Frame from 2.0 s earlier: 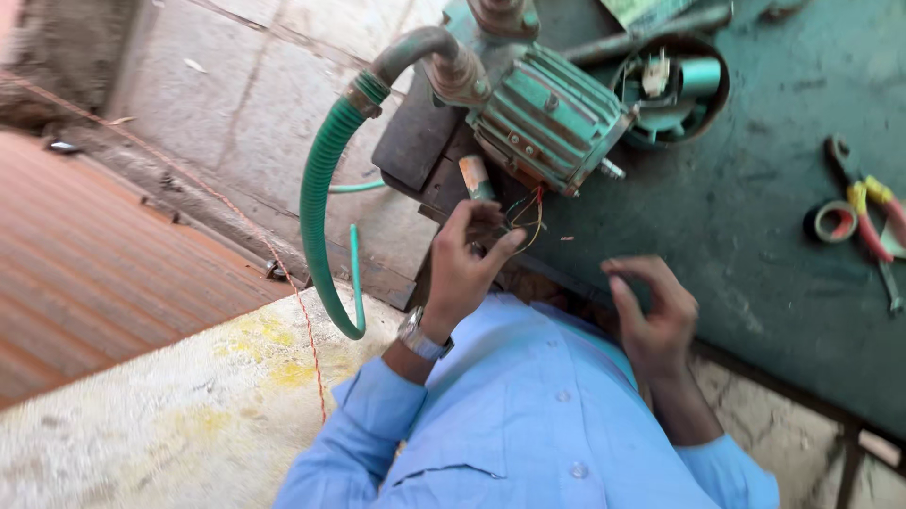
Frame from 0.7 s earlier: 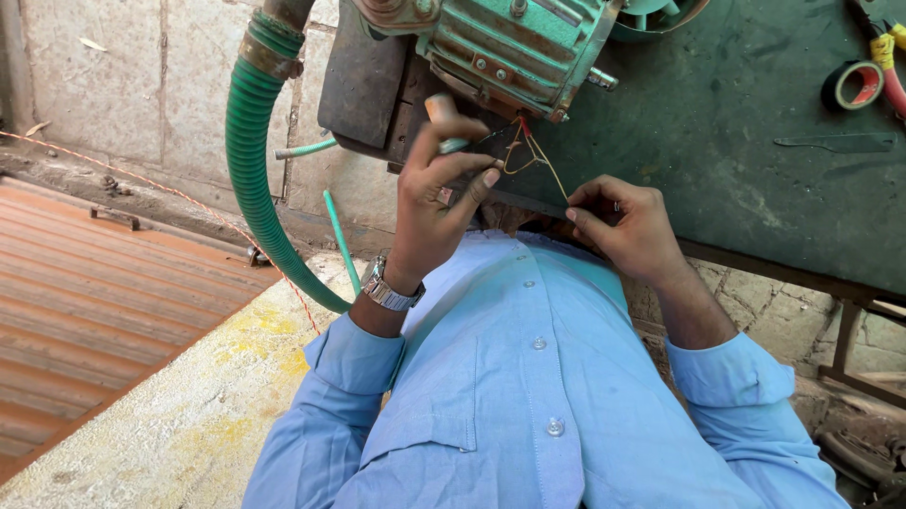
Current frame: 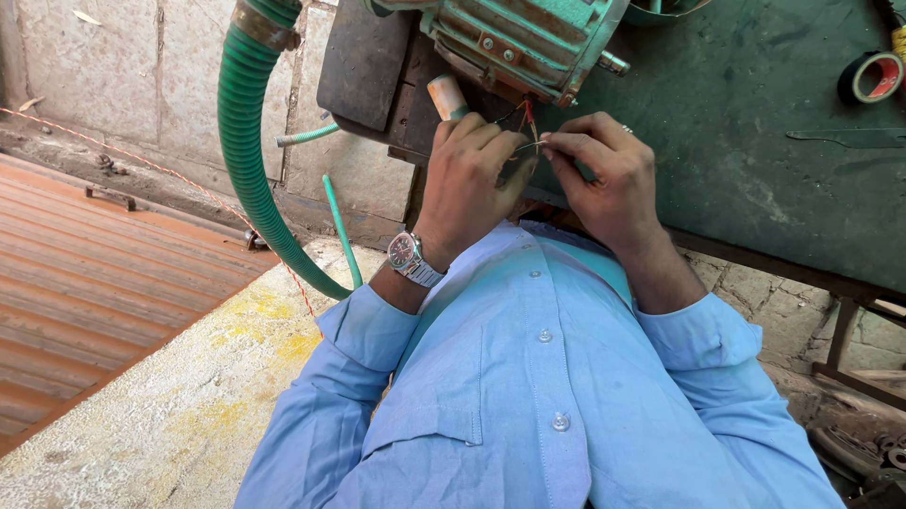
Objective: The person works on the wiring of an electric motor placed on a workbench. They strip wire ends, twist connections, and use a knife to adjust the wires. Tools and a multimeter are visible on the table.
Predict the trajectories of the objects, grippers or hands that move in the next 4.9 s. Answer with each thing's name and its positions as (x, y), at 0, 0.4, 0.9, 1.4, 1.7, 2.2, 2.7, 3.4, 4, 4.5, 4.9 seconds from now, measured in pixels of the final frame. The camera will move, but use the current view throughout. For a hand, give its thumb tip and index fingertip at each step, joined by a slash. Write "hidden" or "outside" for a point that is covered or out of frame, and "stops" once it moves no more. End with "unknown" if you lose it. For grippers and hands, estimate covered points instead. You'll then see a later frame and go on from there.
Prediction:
bunch of thin motor lead wires: (531, 134) (531, 138) (533, 138) (534, 140) (536, 138) (539, 137) (531, 132) (537, 128) (538, 137) (538, 151) (541, 162)
left hand: (529, 164)/(522, 149) (530, 155)/(527, 139) (529, 153)/(532, 138) (532, 155)/(534, 140) (532, 158)/(535, 140) (536, 156)/(540, 137) (529, 151)/(530, 135) (489, 135)/(503, 121) (529, 133)/(535, 115) (526, 147)/(535, 125) (528, 165)/(538, 142)
right hand: (548, 149)/(547, 136) (544, 145)/(545, 129) (550, 143)/(548, 136) (548, 146)/(553, 133) (554, 145)/(552, 148) (561, 147)/(565, 134) (580, 125)/(571, 133) (599, 131)/(583, 139) (565, 184)/(551, 184) (567, 195)/(552, 187) (565, 192)/(544, 187)

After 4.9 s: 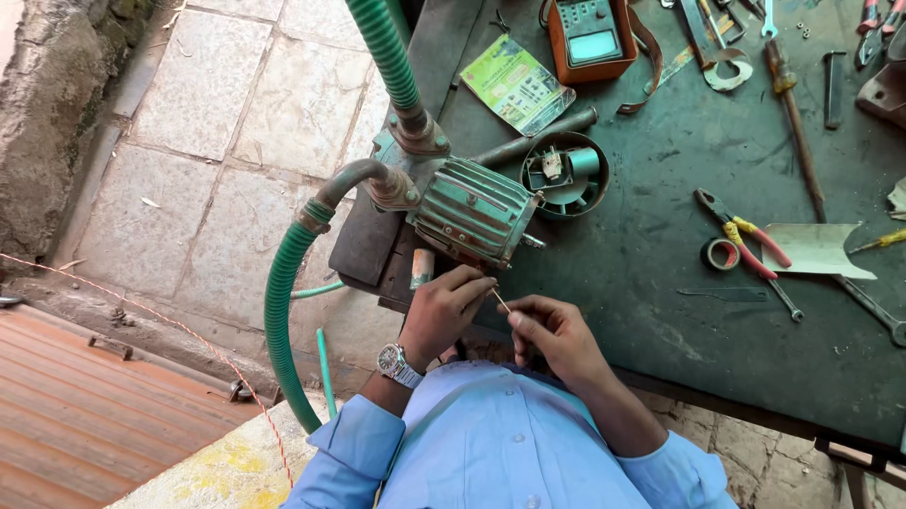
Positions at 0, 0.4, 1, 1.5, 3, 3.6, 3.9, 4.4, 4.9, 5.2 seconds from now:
bunch of thin motor lead wires: (497, 294) (483, 292) (475, 271) (471, 271) stops
left hand: (486, 296)/(492, 280) (475, 283)/(477, 277) (463, 273)/(475, 266) (463, 277)/(472, 266) (463, 277)/(459, 279) (456, 275)/(456, 270) (454, 276)/(459, 271) (450, 285)/(460, 278) (455, 286)/(462, 280) (457, 274)/(459, 283)
right hand: (517, 316)/(503, 314) (483, 306)/(485, 288) (493, 284)/(499, 267) (477, 277)/(479, 271) (471, 281)/(479, 275) (479, 284)/(475, 274) (469, 283)/(470, 270) (470, 283)/(466, 272) (470, 287)/(468, 281) (467, 291)/(464, 282)

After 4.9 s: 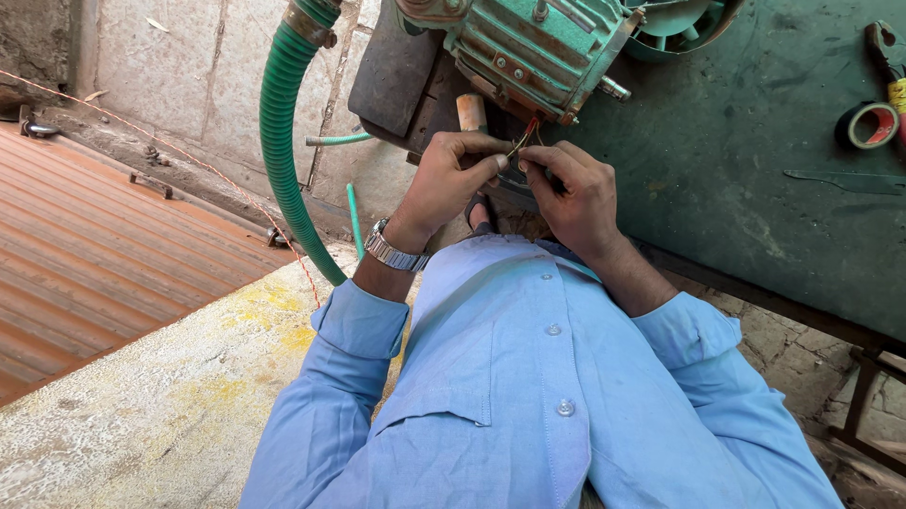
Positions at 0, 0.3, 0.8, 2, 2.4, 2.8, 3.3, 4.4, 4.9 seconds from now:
left hand: (505, 160)/(514, 153) (509, 144)/(509, 156) (508, 146)/(508, 156) (524, 128)/(531, 141) (528, 131)/(531, 145) (518, 148)/(520, 157) (518, 146)/(522, 155) (519, 143)/(522, 144) (515, 153)/(518, 152)
right hand: (525, 163)/(524, 154) (520, 168)/(518, 155) (532, 164)/(533, 157) (529, 148)/(536, 142) (534, 143)/(544, 140) (528, 167)/(536, 156) (534, 162)/(535, 153) (540, 156)/(546, 142) (576, 172)/(589, 150)

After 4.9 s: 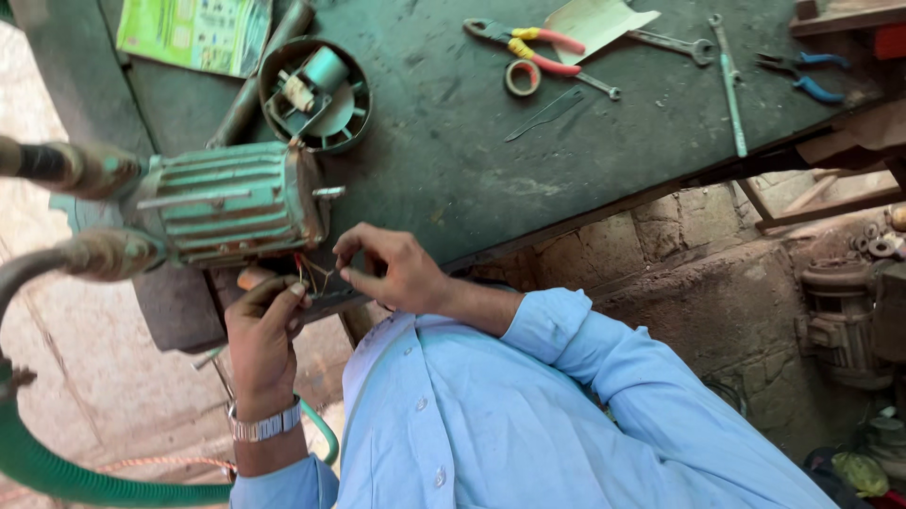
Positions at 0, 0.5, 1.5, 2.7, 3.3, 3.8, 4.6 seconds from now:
thin dark knife blade: (545, 116) (545, 116) (545, 116) (545, 116) (529, 159) (688, 154) outside
bunch of thin motor lead wires: (309, 273) (322, 287) (322, 285) (282, 285) (271, 296) (282, 300) (267, 304)
left hand: (299, 287)/(304, 281) (319, 293)/(325, 286) (315, 298)/(319, 292) (281, 299)/(281, 295) (263, 307)/(263, 305) (277, 311)/(275, 306) (267, 306)/(268, 301)
right hand: (345, 274)/(342, 251) (346, 301)/(337, 285) (340, 322)/(352, 310) (545, 156)/(551, 136) (530, 170)/(544, 159) (859, 125)/(873, 128) outside

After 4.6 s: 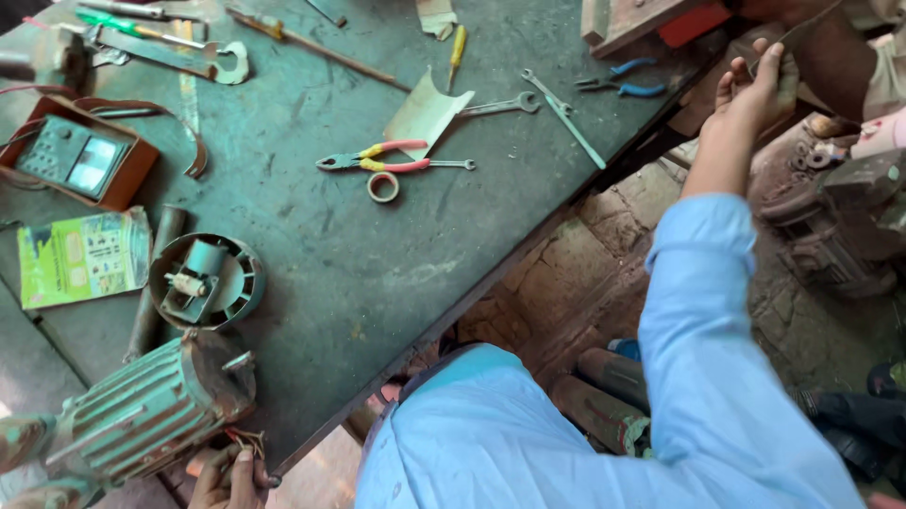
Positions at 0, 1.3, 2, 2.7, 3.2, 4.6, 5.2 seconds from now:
thin dark knife blade: (797, 31) outside outside (161, 493) (220, 434) (214, 449) (307, 331)
bunch of thin motor lead wires: (248, 440) (288, 396) (275, 401) (264, 401) (255, 400) hidden (266, 402)
left hand: (248, 442)/(249, 437) (275, 414)/(274, 405) (271, 413)/(274, 404) (270, 403)/(270, 393) (259, 416)/(264, 407) (247, 430)/(254, 428) (255, 421)/(262, 415)
right hand: (792, 30)/(787, 28) (318, 391)/(311, 386) (288, 405)/(294, 393) (296, 421)/(287, 404) (261, 423)/(255, 406) (257, 438)/(256, 413) (346, 316)/(353, 313)

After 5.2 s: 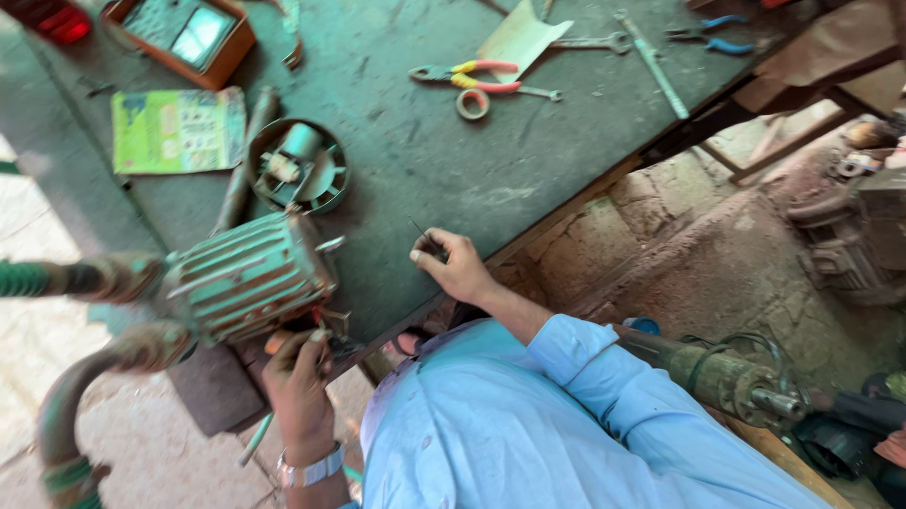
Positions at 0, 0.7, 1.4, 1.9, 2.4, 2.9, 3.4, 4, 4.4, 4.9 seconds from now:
white and green cylindrical capacitor: (279, 344) (279, 344) (279, 344) (279, 344) (347, 295) (394, 229) stops
thin dark knife blade: (429, 242) (440, 268) (435, 269) (354, 341) (350, 296) hidden hidden hidden hidden hidden
round motor fan cover with fan: (297, 168) (297, 168) (297, 168) (297, 168) (297, 168) (297, 168) (297, 168) (297, 168) (330, 164) (314, 155)
green capacitor holder with terminal block: (290, 158) (290, 158) (290, 158) (290, 158) (290, 158) (290, 158) (290, 158) (290, 158) (329, 159) (328, 142)
bunch of thin motor lead wires: (330, 322) (339, 324) (339, 330) (335, 320) (326, 324) (326, 318) (324, 313) (312, 313) stops
left hand: (319, 337)/(325, 333) (324, 332)/(328, 330) (315, 339)/(323, 339) (316, 327)/(325, 328) (319, 323)/(327, 326) (315, 323)/(324, 325) (312, 319)/(320, 319) (299, 321)/(303, 318) (303, 317)/(308, 317) (296, 318)/(301, 319)
right hand: (415, 255)/(419, 254) (420, 276)/(424, 276) (423, 286)/(423, 282) (354, 351)/(351, 334) (359, 286)/(351, 283) (394, 291)/(370, 288) (381, 240)/(369, 224) (391, 183)/(380, 167) (345, 182)/(326, 123) (349, 132)/(348, 103)

